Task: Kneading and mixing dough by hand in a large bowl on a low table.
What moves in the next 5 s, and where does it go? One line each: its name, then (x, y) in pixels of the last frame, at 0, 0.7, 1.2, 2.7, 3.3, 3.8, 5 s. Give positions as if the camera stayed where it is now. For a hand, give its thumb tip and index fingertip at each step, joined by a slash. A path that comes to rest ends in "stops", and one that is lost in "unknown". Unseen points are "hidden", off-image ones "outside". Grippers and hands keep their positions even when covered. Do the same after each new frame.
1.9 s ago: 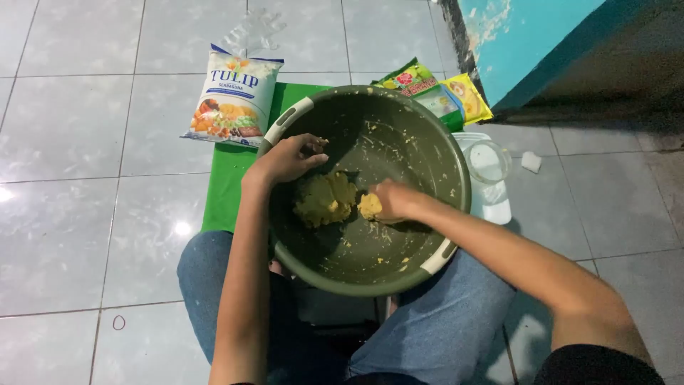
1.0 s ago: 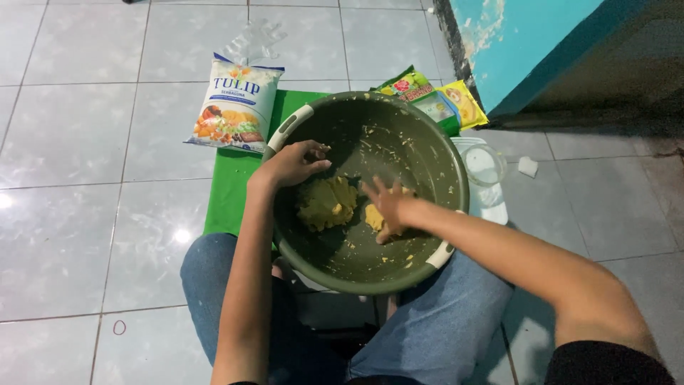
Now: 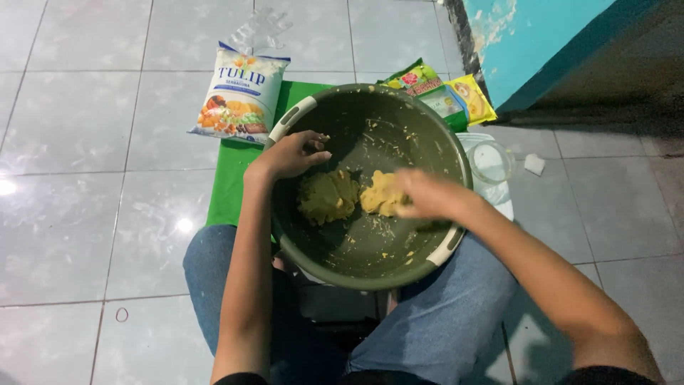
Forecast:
yellow dough lump: (383, 195) (384, 188) (388, 200) (392, 199) (383, 208) (390, 207) (377, 187)
right hand: (397, 216)/(388, 199) (397, 200)/(389, 180) (405, 237)/(410, 223) (385, 155)/(406, 115) (375, 229)/(352, 170) (383, 213)/(378, 189) (366, 196)/(372, 175)

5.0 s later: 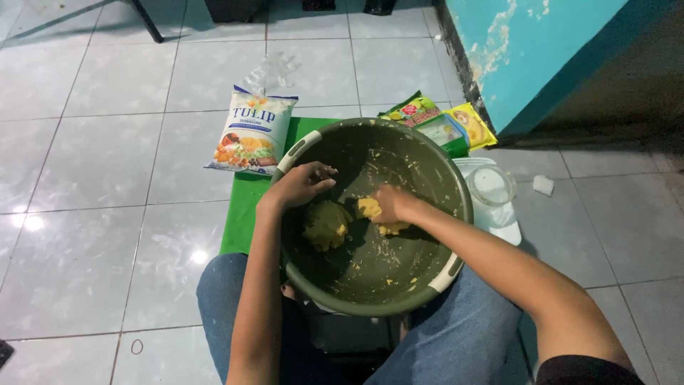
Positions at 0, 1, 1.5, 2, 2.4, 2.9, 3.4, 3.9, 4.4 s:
yellow dough lump: (381, 214) (377, 226) (387, 196) (377, 231) (376, 229) (394, 196) (391, 228) (386, 234) (405, 167)
right hand: (371, 223)/(376, 203) (385, 239)/(371, 208) (409, 209)/(393, 190) (384, 237)/(364, 209) (370, 242)/(372, 211) (396, 206)/(399, 185) (403, 215)/(396, 200) (391, 252)/(379, 222) (408, 192)/(407, 154)

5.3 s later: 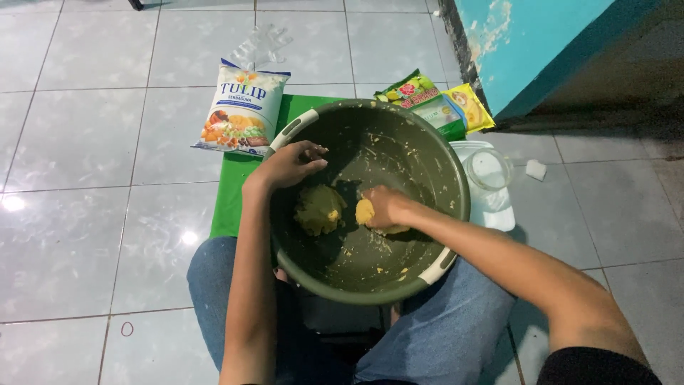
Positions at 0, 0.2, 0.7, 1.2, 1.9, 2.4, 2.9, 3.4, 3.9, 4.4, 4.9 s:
yellow dough lump: (374, 214) (386, 207) (379, 198) (369, 202) (370, 199) (377, 210) (372, 215) (405, 156) (363, 204) (370, 207) (444, 125)
right hand: (366, 227)/(366, 198) (369, 213)/(376, 193) (407, 256)/(411, 246) (371, 220)/(360, 191) (374, 216)/(363, 182) (385, 216)/(374, 194) (369, 221)/(360, 192) (399, 179)/(398, 167) (361, 231)/(360, 193) (370, 219)/(367, 192) (426, 165)/(442, 137)

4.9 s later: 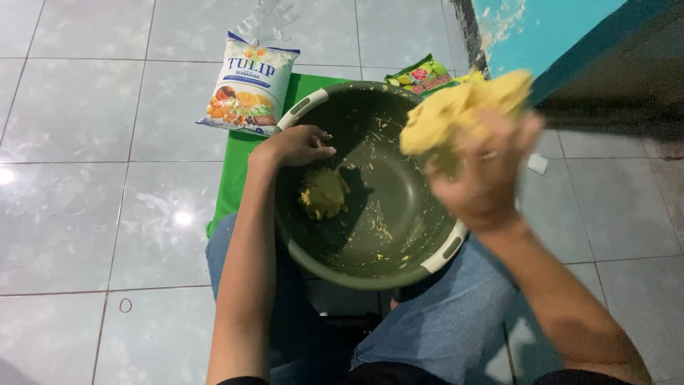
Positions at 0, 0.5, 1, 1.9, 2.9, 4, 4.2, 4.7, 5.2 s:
yellow dough lump: (462, 111) (380, 187) (381, 186) (386, 190) (387, 190) stops
yellow dough lump: (323, 194) (323, 194) (323, 194) (324, 195) (326, 194) (332, 193) (326, 194) (324, 193) (350, 197)
left hand: (335, 151)/(329, 139) (336, 152)/(328, 140) (337, 153)/(331, 141) (329, 176)/(334, 167) (329, 186)/(326, 184) (363, 217)/(359, 215) (342, 192)/(346, 153) (320, 200)/(307, 189) (380, 155)/(353, 106)
right hand: (439, 152)/(461, 124) (380, 203)/(372, 160) (384, 213)/(379, 165) (375, 184)/(368, 171) (372, 177)/(373, 167) (406, 121)/(414, 106) (391, 146)/(392, 131) (391, 152)/(394, 140) (414, 114)/(416, 103)

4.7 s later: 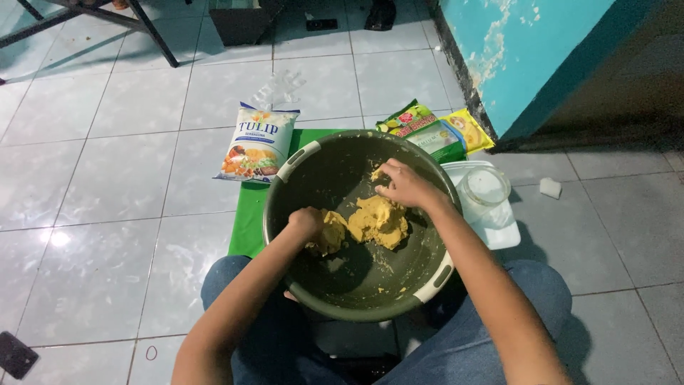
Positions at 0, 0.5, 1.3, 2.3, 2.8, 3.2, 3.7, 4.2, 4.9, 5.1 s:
yellow dough lump: (327, 232) (330, 230) (323, 231) (330, 233) (324, 237) (327, 234) (330, 234) (332, 239) (345, 183) (363, 202)
left hand: (323, 239)/(311, 230) (352, 192)/(327, 153) (326, 212)/(323, 201) (326, 232)/(318, 220) (323, 242)/(312, 233) (330, 185)/(319, 168) (332, 229)/(323, 207) (333, 249)/(334, 229) (351, 224)/(344, 190) (353, 225)/(365, 202)
right hand: (378, 189)/(381, 178) (389, 154)/(392, 144) (381, 242)/(370, 205) (353, 184)/(372, 171) (358, 178)/(375, 170) (377, 142)/(390, 139) (365, 156)/(381, 150) (363, 170)/(376, 152) (374, 148)/(386, 144) (369, 153)/(376, 156)

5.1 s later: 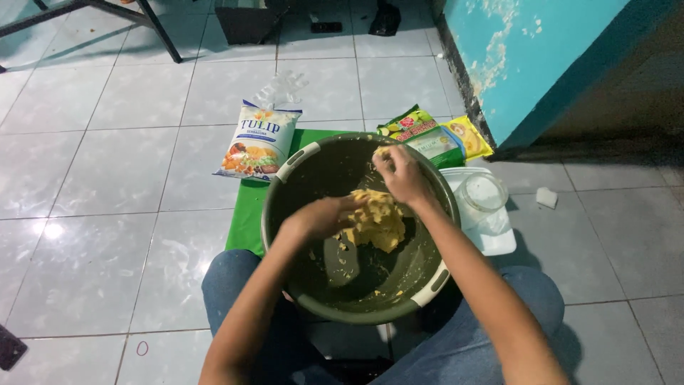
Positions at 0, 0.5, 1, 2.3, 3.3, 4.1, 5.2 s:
yellow dough lump: (377, 226) (372, 228) (364, 224) (365, 213) (365, 224) (367, 209) (360, 220)
left hand: (354, 226)/(368, 204) (322, 214)/(327, 206) (318, 214)/(321, 203) (317, 210)/(317, 200) stops
right hand: (373, 156)/(379, 159) (367, 246)/(356, 218) (341, 251)/(354, 243) (349, 201)/(356, 190) (372, 240)/(355, 207) (352, 193)/(360, 175) (347, 232)/(359, 203)

